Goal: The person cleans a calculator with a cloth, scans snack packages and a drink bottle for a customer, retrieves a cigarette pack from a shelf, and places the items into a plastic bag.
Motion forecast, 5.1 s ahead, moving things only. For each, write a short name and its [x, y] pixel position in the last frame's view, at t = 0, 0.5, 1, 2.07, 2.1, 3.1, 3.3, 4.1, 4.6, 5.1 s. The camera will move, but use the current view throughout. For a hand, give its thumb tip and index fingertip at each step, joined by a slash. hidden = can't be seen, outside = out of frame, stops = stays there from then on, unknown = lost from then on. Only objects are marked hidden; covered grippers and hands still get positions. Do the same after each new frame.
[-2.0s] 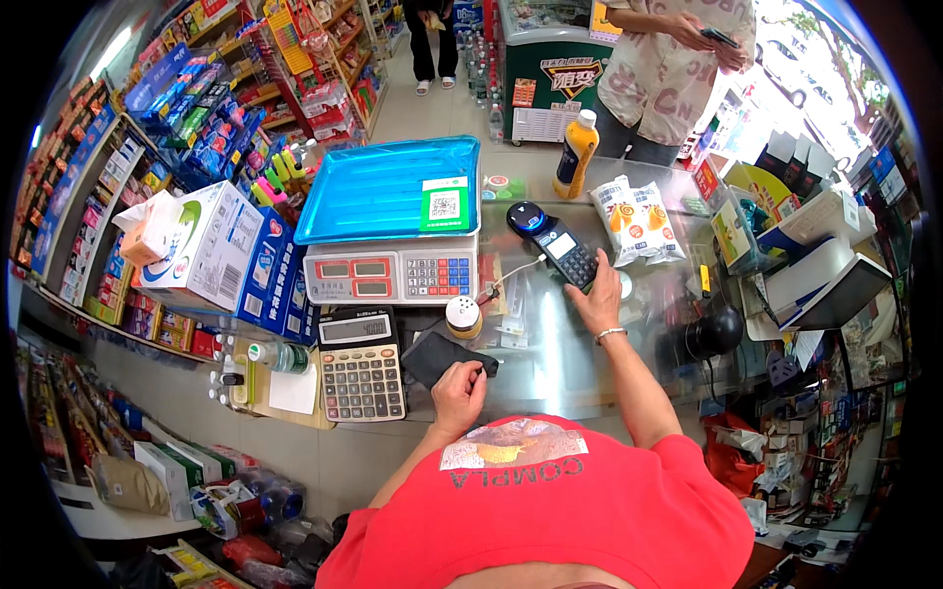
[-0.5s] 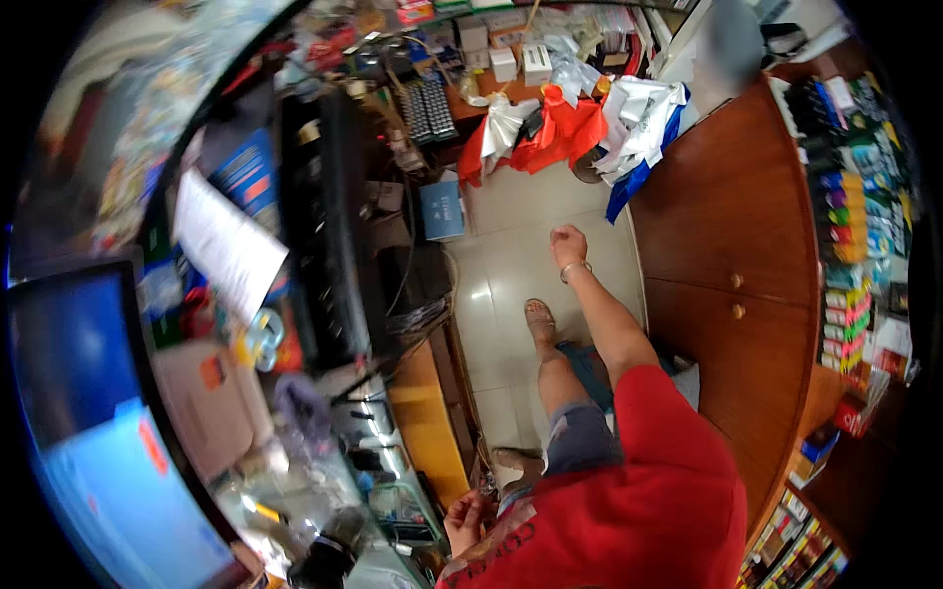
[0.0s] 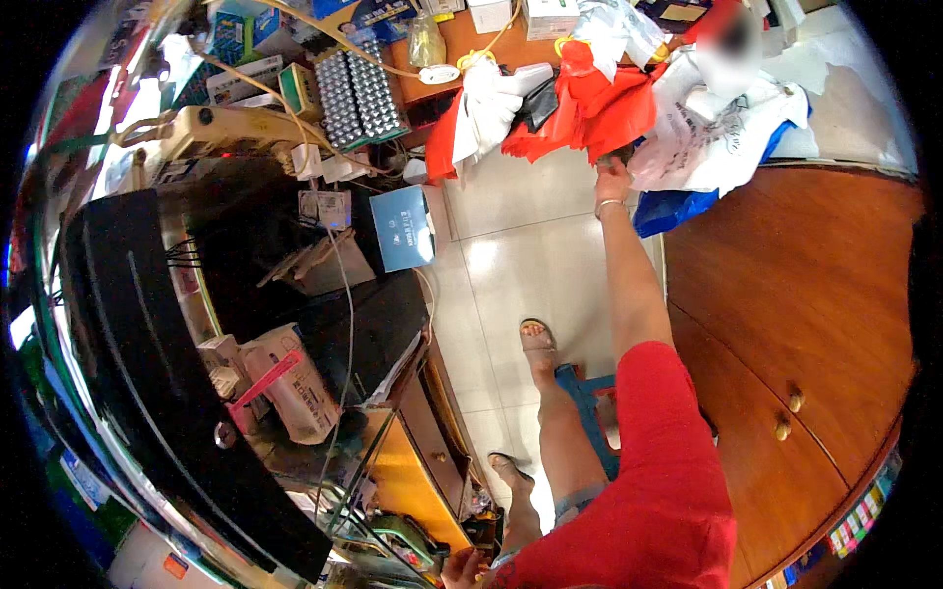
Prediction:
red plastic bag: [616, 121] [612, 117] [613, 193] outside outside outside outside outside outside outside
left hand: [477, 552]/[473, 545] [499, 551]/[494, 545] [500, 552]/[494, 542] outside outside outside outside outside outside outside
right hand: [598, 163]/[603, 157] [602, 149]/[606, 153] [578, 278]/[577, 276] outside outside outside outside outside outside outside

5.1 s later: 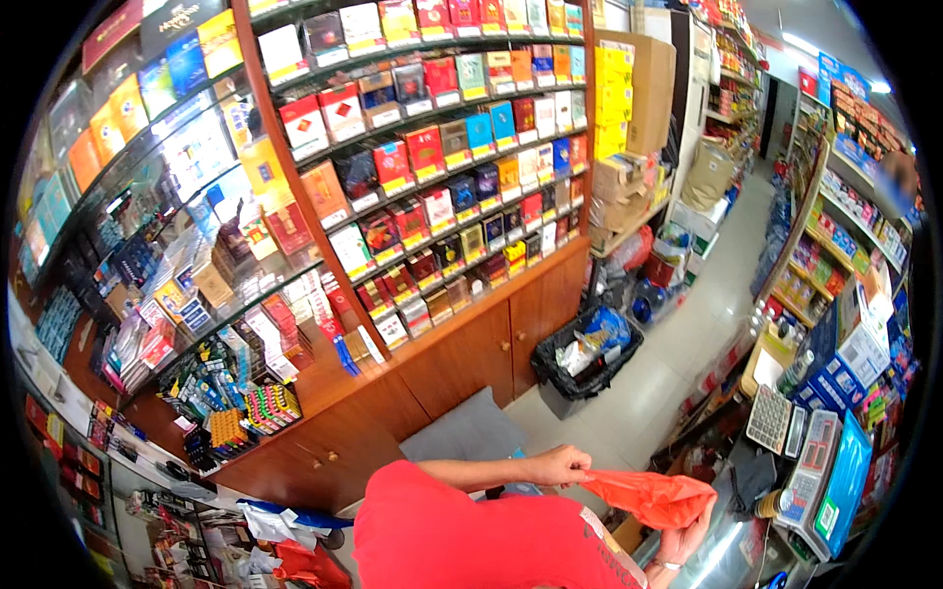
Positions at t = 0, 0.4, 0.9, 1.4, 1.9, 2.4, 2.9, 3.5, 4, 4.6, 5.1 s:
red plastic bag: [651, 496] [630, 484] [615, 474] [612, 453] [609, 443] [605, 445] [605, 447] [609, 452] [615, 465] [632, 573] outside
yellow-gold cigarette pack: [398, 19] [398, 19] [398, 19] [393, 18] [393, 16] [396, 17] [395, 15] hidden hidden [702, 503] [721, 569]
left hand: [591, 478]/[572, 477] [527, 324]/[526, 309] [429, 63]/[410, 35] [398, 22]/[377, 6] [398, 23]/[378, 4] [396, 22]/outside [397, 21]/outside [407, 11]/outside [602, 181]/[600, 144] [694, 497]/[712, 488] [715, 562]/[731, 554]
right hand: [715, 497]/[702, 483] [695, 476]/[684, 466] [669, 465]/[657, 458] [664, 441]/[651, 438] [660, 430]/[649, 428] [656, 431]/[645, 429] [656, 431]/[644, 429] [660, 437]/[649, 433] [668, 456]/[660, 454] outside/[660, 582] outside

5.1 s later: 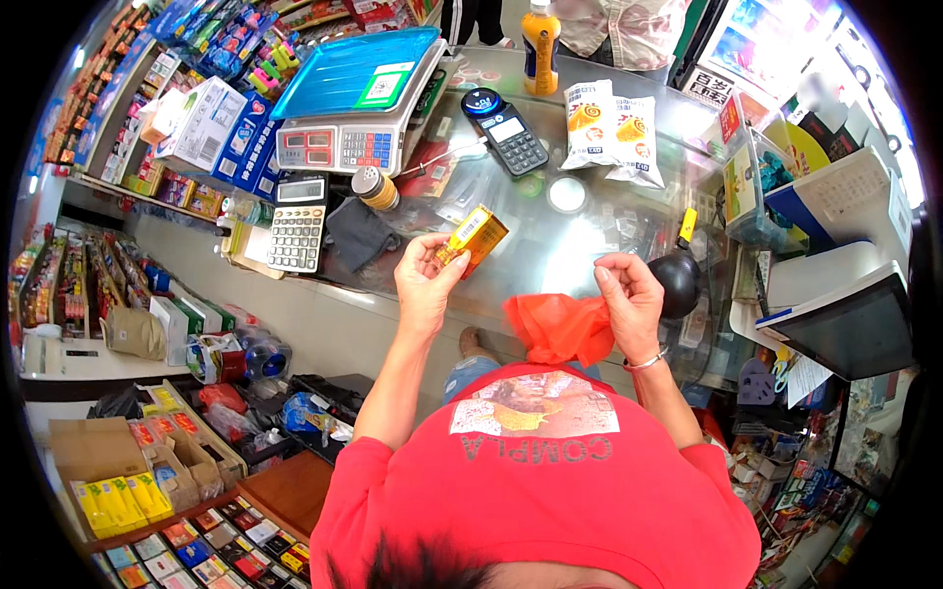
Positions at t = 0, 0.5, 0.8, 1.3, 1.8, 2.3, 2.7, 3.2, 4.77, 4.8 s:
red plastic bag: [560, 327] [537, 304] [507, 295] [540, 285] [469, 274] [456, 285] [491, 252] [484, 263] [498, 268] [494, 269]
yellow-gold cigarette pack: [473, 240] [455, 209] [424, 205] [400, 202] [300, 405] [273, 435] [348, 418] [347, 413] [518, 171] [526, 174]
left hand: [466, 257]/[450, 235] [437, 215]/[444, 210] [421, 211]/[429, 206] [403, 212]/[418, 214] [307, 393]/[318, 385] [292, 426]/[283, 405] [378, 379]/[347, 375] [379, 387]/[356, 387] [532, 192]/[534, 175] [541, 194]/[544, 177]
right hand: [596, 272]/[597, 266] [567, 289]/[582, 277] [522, 313]/[544, 284] [570, 290]/[574, 269] [480, 264]/[473, 244] [472, 284]/[461, 255] [514, 234]/[494, 205] [507, 253]/[496, 235] [540, 272]/[540, 250] [536, 270]/[536, 248]

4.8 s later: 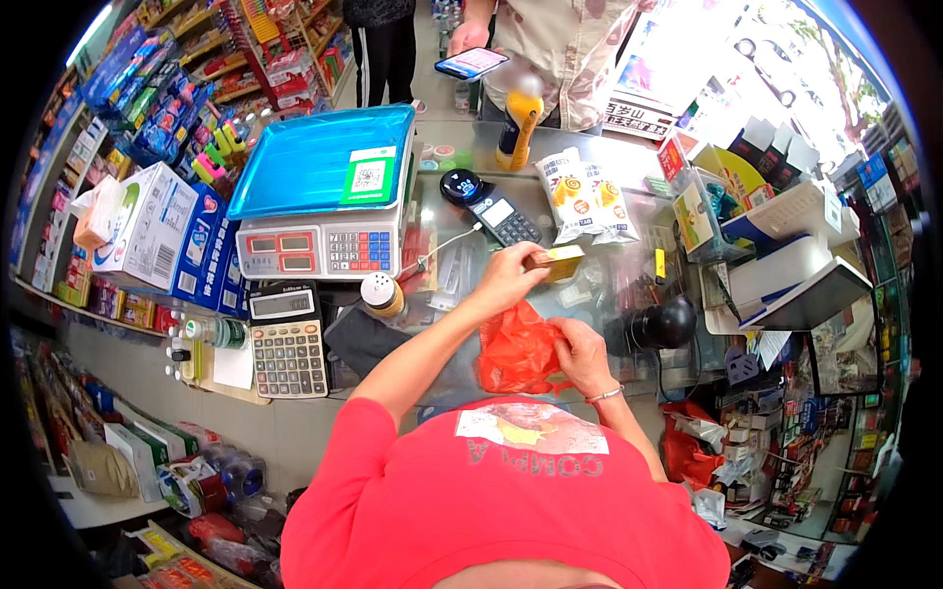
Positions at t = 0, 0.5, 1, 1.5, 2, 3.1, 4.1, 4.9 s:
left hand: [543, 271]/[540, 254] [519, 327]/[509, 295] [506, 349]/[494, 322] [504, 348]/[493, 322] [504, 347]/[493, 323] [500, 344]/[490, 338] unknown
right hand: [556, 341]/[553, 322] [553, 231]/[549, 221] [524, 217]/[527, 215] [522, 219]/[525, 213] [546, 215]/[530, 200] [545, 233]/[531, 217] [554, 234]/[541, 219] [555, 285]/[560, 266]

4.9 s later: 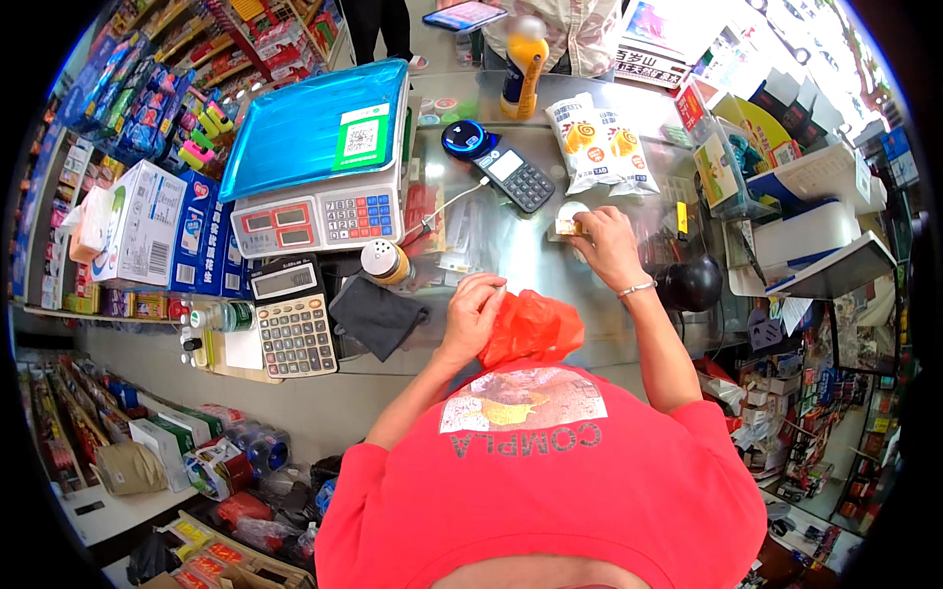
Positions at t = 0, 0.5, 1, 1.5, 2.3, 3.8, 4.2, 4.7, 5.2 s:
red plastic bag: [530, 328] [516, 299] [537, 320] [511, 337] [514, 296] [466, 272] [486, 263] [513, 289] [539, 335]
yellow-gold cigarette pack: [573, 227] [601, 230] stops
white and orange snack package: [579, 141] [579, 141] [579, 141] [579, 141] [599, 112] [502, 291] [544, 327] [494, 266] [542, 357]
left hand: [502, 293]/[497, 298] [471, 273]/[474, 274] [507, 327]/[475, 280] [432, 351]/[429, 348] [457, 343]/[449, 317] [485, 309]/[500, 276] [531, 347]/[554, 326] [463, 275]/[472, 220] [534, 329]/[525, 218]
right hand: [573, 241]/[578, 221] [551, 292]/[571, 235] [578, 283]/[573, 251] [580, 309]/[569, 263] [595, 137]/[609, 107] [531, 313]/[497, 285] [524, 303]/[524, 255] [499, 296]/[519, 257] [594, 161]/[629, 128]

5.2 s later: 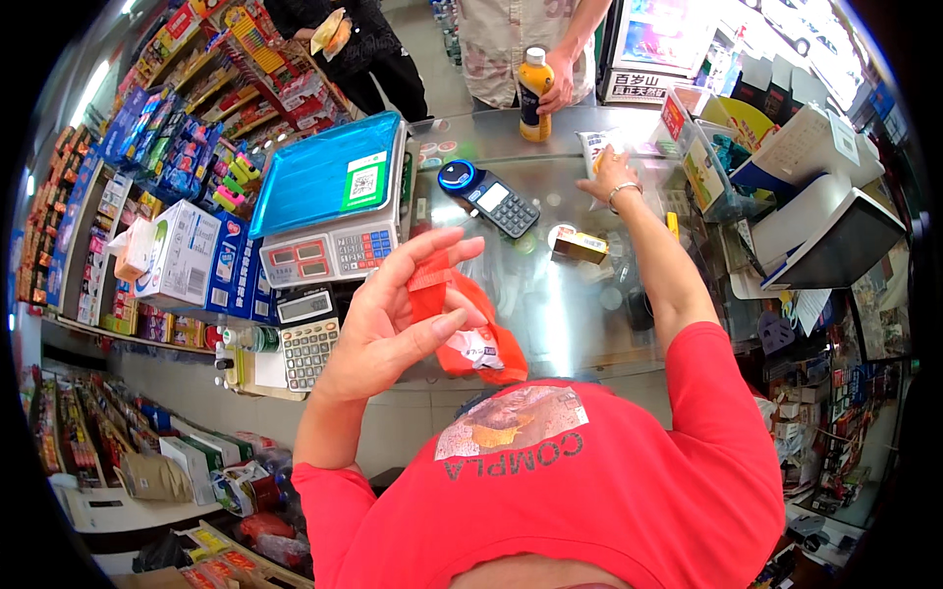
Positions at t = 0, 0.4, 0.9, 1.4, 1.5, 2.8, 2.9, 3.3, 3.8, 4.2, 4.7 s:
red plastic bag: [469, 324] [480, 319] [483, 311] [502, 311] [497, 305] [497, 306] [502, 306] [488, 298] [471, 321] [459, 300] [461, 282]
white and orange snack package: [474, 345] [490, 334] hidden hidden hidden hidden hidden hidden hidden hidden hidden
white and orange snack package: [601, 159] [627, 181] [584, 249] [514, 347] [513, 353] [528, 330] [542, 336] [520, 337] [497, 346] [498, 326] [536, 320]
orange drink bottle with white cap: [535, 96] [535, 96] [535, 96] [535, 96] [535, 96] [611, 244] [591, 282] [526, 286] [502, 284] [488, 281] [540, 293]
left hand: [459, 317]/[455, 231] [429, 254]/[440, 191] [565, 331]/[569, 243] [438, 318]/[462, 270] [447, 323]/[465, 268] [429, 247]/[448, 204] [434, 249]/[458, 205] [443, 260]/[478, 220] [428, 263]/[468, 221] [416, 211]/[453, 169] [390, 183]/[459, 136]
right hand: [583, 185]/[614, 148] [659, 211]/[620, 155] [500, 307]/[494, 321] [536, 194]/[540, 183] [553, 143]/[557, 133] [703, 186]/[698, 167] [675, 255]/[677, 234] [540, 312]/[565, 292] [538, 312]/[548, 292] [528, 303]/[534, 281] [577, 277]/[571, 277]

